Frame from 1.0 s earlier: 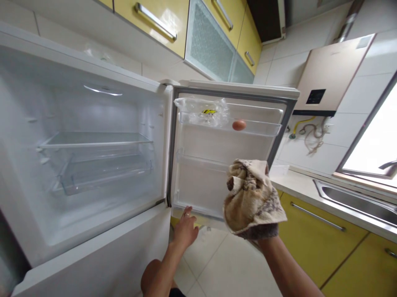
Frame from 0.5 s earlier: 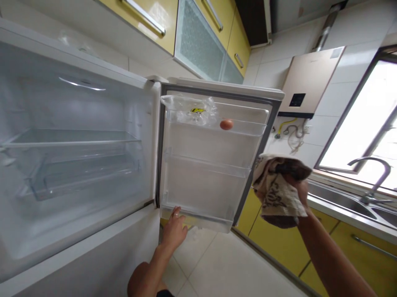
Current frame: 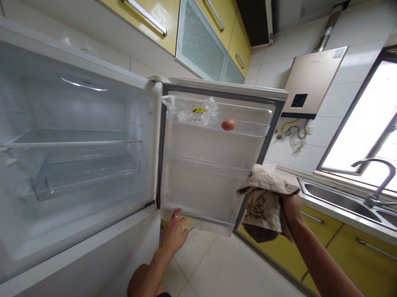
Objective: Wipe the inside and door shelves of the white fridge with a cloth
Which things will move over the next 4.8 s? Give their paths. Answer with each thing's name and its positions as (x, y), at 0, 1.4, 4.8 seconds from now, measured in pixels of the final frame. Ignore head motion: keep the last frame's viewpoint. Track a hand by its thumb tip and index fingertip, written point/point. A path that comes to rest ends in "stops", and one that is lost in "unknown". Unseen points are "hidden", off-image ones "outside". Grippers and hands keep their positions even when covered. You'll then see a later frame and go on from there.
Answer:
beige and brown patterned cloth: (265, 203) (199, 164) hidden
right hand: (278, 178)/(274, 177) (183, 155)/(183, 157) unknown

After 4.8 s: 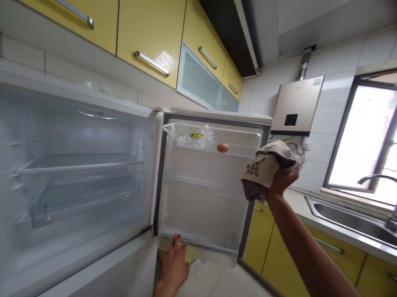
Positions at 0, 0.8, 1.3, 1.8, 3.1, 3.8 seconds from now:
beige and brown patterned cloth: hidden (172, 165) (138, 203) (132, 228) (79, 250) (111, 258)
left hand: (183, 264)/(185, 248) (182, 267)/(185, 251) (186, 275)/(188, 254) (111, 263)/(119, 260) (99, 273)/(78, 254) outside

